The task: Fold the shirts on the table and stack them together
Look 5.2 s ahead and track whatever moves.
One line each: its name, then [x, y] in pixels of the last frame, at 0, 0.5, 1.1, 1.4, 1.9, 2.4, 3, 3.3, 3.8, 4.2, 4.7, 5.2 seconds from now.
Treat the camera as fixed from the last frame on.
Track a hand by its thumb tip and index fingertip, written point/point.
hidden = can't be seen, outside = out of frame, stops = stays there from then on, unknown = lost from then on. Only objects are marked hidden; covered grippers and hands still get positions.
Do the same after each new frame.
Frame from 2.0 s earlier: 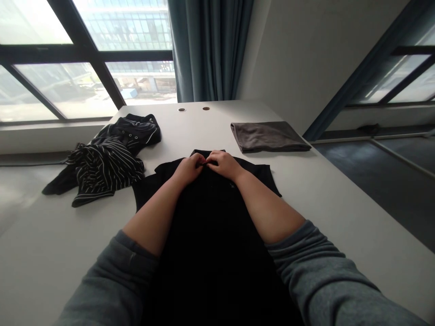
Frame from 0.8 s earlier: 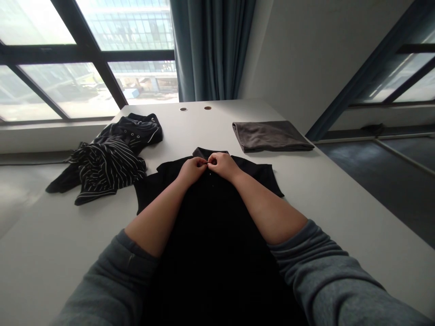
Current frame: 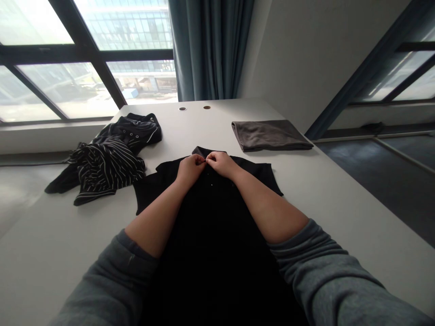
right hand: [208, 160]/[205, 163] [207, 159]/[207, 159] [209, 157]/[209, 155] [208, 156]/[210, 154] [208, 157]/[210, 155] [207, 155]/[209, 152] [207, 155]/[213, 155] [206, 155]/[211, 157] [209, 159]/[206, 158] [210, 158]/[208, 159] [211, 161]/[207, 159] [217, 159]/[212, 157]

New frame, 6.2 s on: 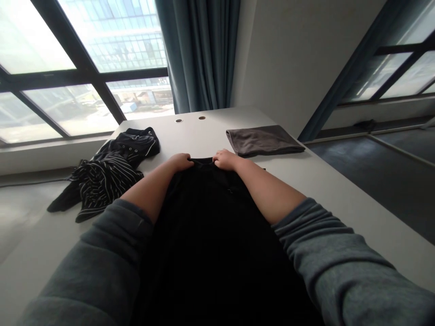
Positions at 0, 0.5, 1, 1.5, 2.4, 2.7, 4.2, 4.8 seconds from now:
black polo shirt: [214, 244] [214, 242] [215, 239] [215, 239] [217, 240] [218, 240] [219, 252] [221, 272]
left hand: [192, 165]/[191, 163] [193, 161]/[189, 155] [191, 160]/[187, 157] [191, 157]/[186, 155] [161, 177]/[156, 178] [157, 181]/[152, 183] [158, 219]/[156, 201] outside/[166, 301]
right hand: [215, 162]/[213, 164] [213, 156]/[214, 152] [211, 158]/[216, 154] [211, 156]/[214, 150] [255, 158]/[253, 159] [256, 159]/[261, 163] [265, 190]/[262, 178] [294, 295]/[280, 260]

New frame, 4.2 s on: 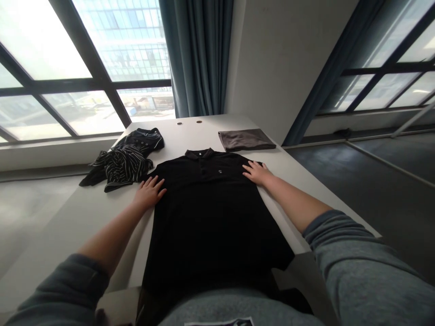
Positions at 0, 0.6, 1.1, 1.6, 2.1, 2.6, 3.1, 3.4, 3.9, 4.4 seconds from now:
left hand: [165, 190]/[164, 179] [166, 256]/[173, 233] [148, 252]/[155, 236] [154, 179]/[142, 181] [151, 184]/[141, 183] [148, 182]/[145, 184] [152, 179]/[148, 179] [156, 179]/[153, 178] [167, 183]/[164, 181] [169, 184]/[167, 182]
right hand: [243, 173]/[243, 165] [255, 230]/[249, 213] [265, 216]/[258, 206] [250, 170]/[255, 169] [254, 168]/[256, 165] [246, 166]/[244, 163] [225, 181]/[221, 175] [225, 180]/[224, 174] [223, 169]/[226, 159] [222, 166]/[226, 157]

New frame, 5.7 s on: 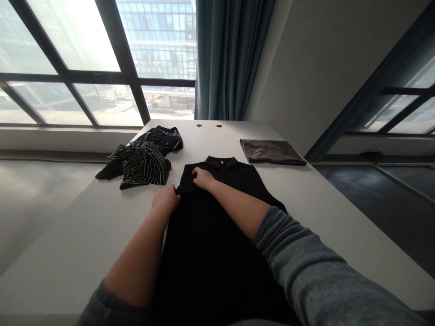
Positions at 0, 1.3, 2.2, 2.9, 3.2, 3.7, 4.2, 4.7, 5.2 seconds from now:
left hand: [178, 195]/[176, 193] [198, 215]/[191, 200] [174, 198]/[172, 196] [175, 200]/[180, 199] [183, 194]/[185, 192] [194, 208]/[191, 199] [195, 201]/[194, 193] [200, 189]/[199, 184] [204, 191]/[204, 180]
right hand: [196, 181]/[193, 174] [183, 179]/[184, 168] [190, 171]/[186, 166] [189, 171]/[186, 169] [186, 173]/[186, 170] [183, 177]/[183, 168] [192, 176]/[192, 173] [246, 190]/[240, 181] [242, 192]/[238, 181]

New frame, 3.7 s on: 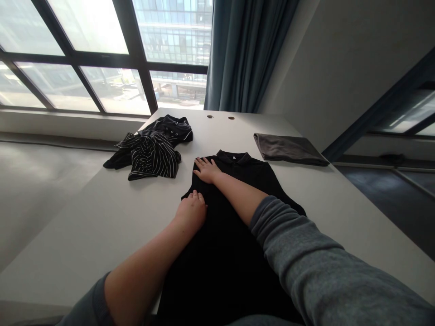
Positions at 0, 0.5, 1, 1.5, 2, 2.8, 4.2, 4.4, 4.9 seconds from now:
black polo shirt: [226, 230] [230, 231] [236, 232] [237, 230] [242, 233] [249, 247] [249, 245] stops
left hand: [205, 205]/[202, 194] [207, 198]/[206, 189] [213, 185]/[211, 180] [216, 187]/[215, 175] [214, 193]/[217, 180] [155, 303]/[186, 292] [180, 249]/[184, 239] [183, 241]/[184, 237] [183, 240]/[183, 239]
right hand: [194, 171]/[194, 161] [204, 170]/[204, 168] [261, 189]/[254, 178] [256, 191]/[251, 179] [269, 191]/[262, 186] outside/[331, 314] [329, 264]/[315, 249] [318, 255]/[309, 243] [326, 256]/[320, 256]

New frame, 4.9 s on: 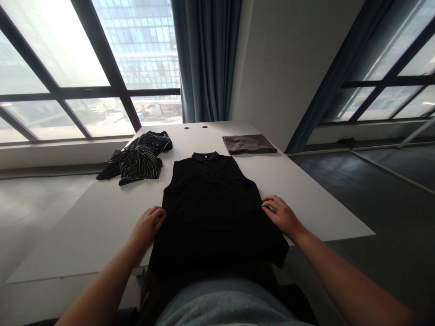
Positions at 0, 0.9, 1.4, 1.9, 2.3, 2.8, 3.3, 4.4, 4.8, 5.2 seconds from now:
black polo shirt: [213, 210] [214, 210] [214, 211] [214, 210] [213, 211] [214, 214] [213, 213] [209, 187] [209, 173] [207, 170]
left hand: [166, 216]/[166, 218] [165, 215]/[165, 216] [166, 217]/[167, 214] [161, 232]/[167, 224] [150, 266]/[167, 259] [148, 272]/[159, 271] [153, 268]/[163, 270] unknown
right hand: [264, 207]/[262, 209] [264, 206]/[262, 207] [260, 212]/[253, 206] [269, 225]/[259, 216] [287, 251]/[270, 244] [285, 258]/[273, 247] [287, 251]/[275, 253] [269, 163]/[269, 164] [249, 142]/[251, 148] [242, 143]/[243, 149]

